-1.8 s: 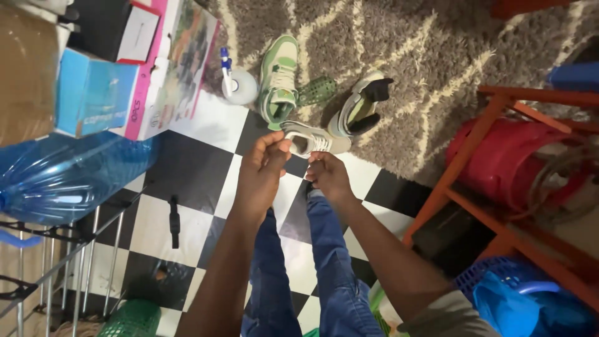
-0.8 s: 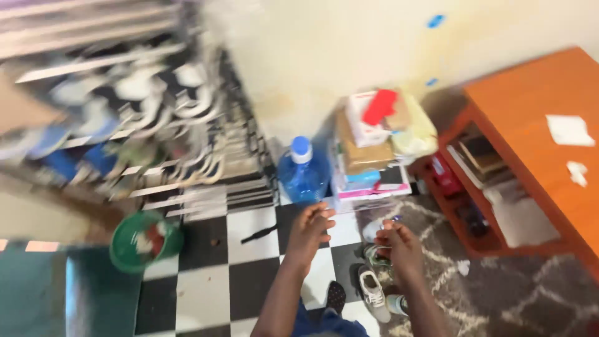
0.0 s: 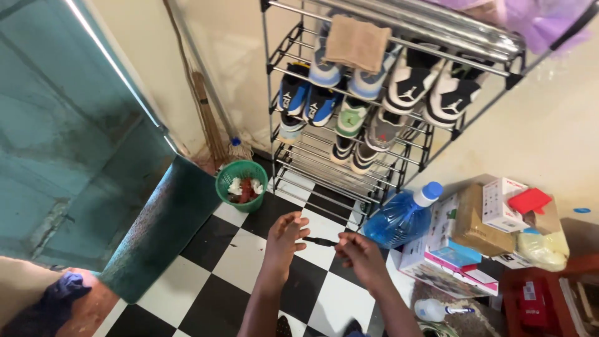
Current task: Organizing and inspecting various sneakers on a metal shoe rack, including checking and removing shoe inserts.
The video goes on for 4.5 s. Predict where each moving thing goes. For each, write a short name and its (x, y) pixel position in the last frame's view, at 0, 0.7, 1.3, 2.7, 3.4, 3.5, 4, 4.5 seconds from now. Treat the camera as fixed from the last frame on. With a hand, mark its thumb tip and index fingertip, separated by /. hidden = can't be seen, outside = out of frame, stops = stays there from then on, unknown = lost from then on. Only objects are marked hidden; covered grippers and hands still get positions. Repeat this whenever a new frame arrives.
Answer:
blue and black sneaker with yellow tongue trim: (293, 92) (293, 92) (293, 92) (283, 82) (274, 126) (278, 132) (304, 130) (298, 130)
left hand: (299, 219)/(300, 215) (231, 191)/(235, 189) (236, 133)/(240, 132) (253, 114)/(259, 120) (251, 130)/(268, 127) (243, 126)/(266, 124) (257, 112)/(259, 115) (268, 130)/(272, 137)
right hand: (345, 239)/(341, 235) (271, 201)/(270, 198) (282, 106)/(294, 91) (271, 110)/(278, 97) (274, 126)/(283, 123) (311, 132)/(331, 131) (349, 133)/(353, 133) (338, 129)/(350, 129)

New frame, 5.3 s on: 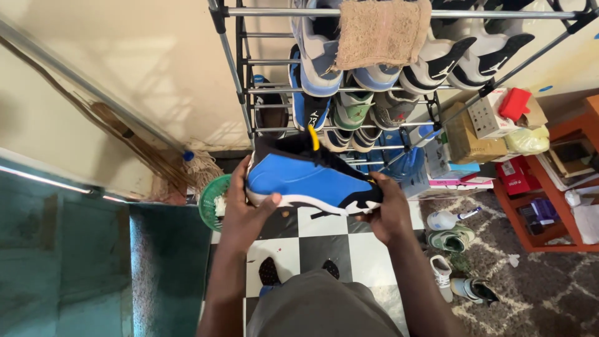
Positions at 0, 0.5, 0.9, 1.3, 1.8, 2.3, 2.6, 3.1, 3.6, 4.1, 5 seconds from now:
blue and black sneaker with yellow tongue trim: (314, 178) (309, 194) (326, 212) (328, 199) (399, 204) (496, 252) (538, 270) (498, 292) (483, 267) (477, 250) (477, 250)
left hand: (283, 200)/(256, 157) (267, 215)/(254, 183) (280, 230)/(284, 197) (312, 223)/(305, 197) (385, 228)/(374, 201) (478, 256)/(459, 229) (525, 275)/(508, 249) (527, 270)/(514, 260) (484, 255)/(474, 254) (477, 258)/(471, 258) (525, 243)/(512, 241)
right hand: (386, 175)/(370, 172) (379, 170)/(367, 166) (380, 178)/(380, 174) (357, 212)/(355, 203) (401, 227)/(394, 227) (505, 278)/(515, 266) (552, 293)/(541, 283) (506, 293)/(502, 301) (485, 267)/(487, 272) (439, 265)/(440, 264) (530, 254)/(522, 252)

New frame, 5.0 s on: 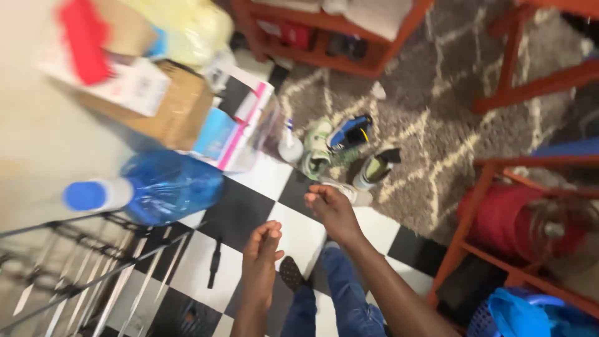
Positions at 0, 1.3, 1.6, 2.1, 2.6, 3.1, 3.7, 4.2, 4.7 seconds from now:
left hand: (275, 231)/(277, 224) outside outside outside outside outside outside outside outside
right hand: (310, 196)/(310, 190) outside outside outside outside outside outside outside unknown

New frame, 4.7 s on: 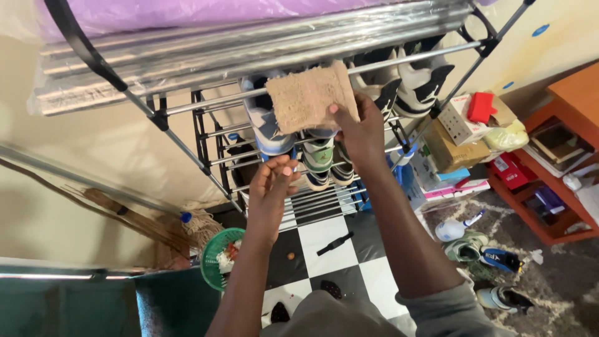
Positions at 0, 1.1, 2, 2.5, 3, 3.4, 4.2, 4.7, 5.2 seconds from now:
white, grey and light blue sneaker: (320, 131) (324, 123) (336, 116) (338, 126) (353, 158) (374, 196) (418, 244) (448, 241) (447, 242)
left hand: (287, 169)/(287, 161) (267, 132)/(253, 111) (293, 100)/(269, 101) (296, 99)/(275, 96) (299, 104)/(280, 94) (339, 184)/(326, 166) (375, 240)/(373, 217) (400, 238)/(392, 234) (382, 243)/(384, 241)
right hand: (333, 106)/(341, 95) (320, 128)/(350, 86) (320, 133)/(351, 115) (327, 151)/(363, 131) (343, 199)/(383, 181) (372, 236)/(410, 213) (427, 262)/(406, 245) (437, 266)/(451, 240) (435, 278)/(462, 240)

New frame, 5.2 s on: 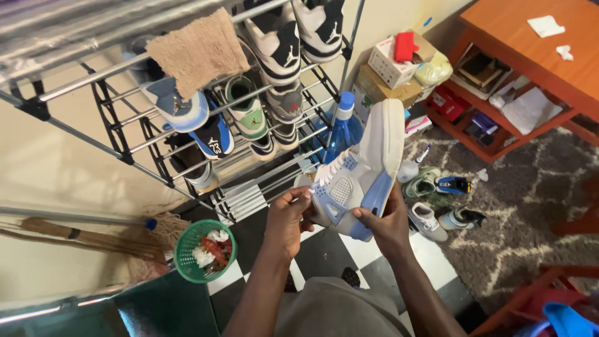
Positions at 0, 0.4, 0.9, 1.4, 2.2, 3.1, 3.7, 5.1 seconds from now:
white, grey and light blue sneaker: (358, 176) (353, 178) (344, 178) (320, 191) (312, 186) (316, 189) (315, 189) (310, 193)
left hand: (308, 195)/(312, 192) (304, 185)/(320, 192) (296, 194)/(304, 202) (274, 195)/(287, 197) (271, 188)/(259, 180) (261, 177)/(255, 171) (293, 195)/(279, 181) (263, 185)/(265, 176)
right hand: (353, 211)/(375, 170) (344, 212)/(381, 171) (338, 215)/(379, 173) (347, 227)/(353, 173) (345, 223)/(353, 182) (353, 220)/(364, 184) (351, 220)/(362, 184) (345, 223)/(356, 186)

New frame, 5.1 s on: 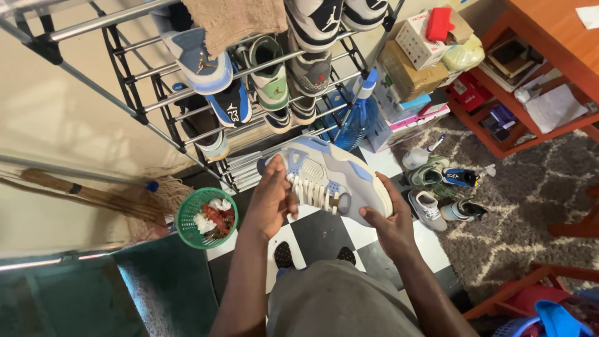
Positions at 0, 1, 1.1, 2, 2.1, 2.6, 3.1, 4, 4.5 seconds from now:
white, grey and light blue sneaker: (326, 179) (340, 187) (359, 193) (547, 250) (546, 244) (490, 219) (481, 208) (461, 201) (461, 201)
left hand: (279, 167)/(279, 158) (300, 164)/(297, 164) (313, 161)/(310, 162) (501, 195)/(492, 192) (512, 193)/(502, 191) (499, 190)/(490, 192) (473, 200)/(468, 202) (508, 166)/(499, 168) (485, 139)/(478, 138)
right hand: (361, 212)/(374, 175) (408, 201)/(369, 192) (428, 216)/(385, 205) (520, 268)/(489, 259) (522, 265)/(492, 256) (471, 231)/(455, 230) (458, 218)/(452, 221) (512, 188)/(505, 188) (508, 153)/(499, 152)

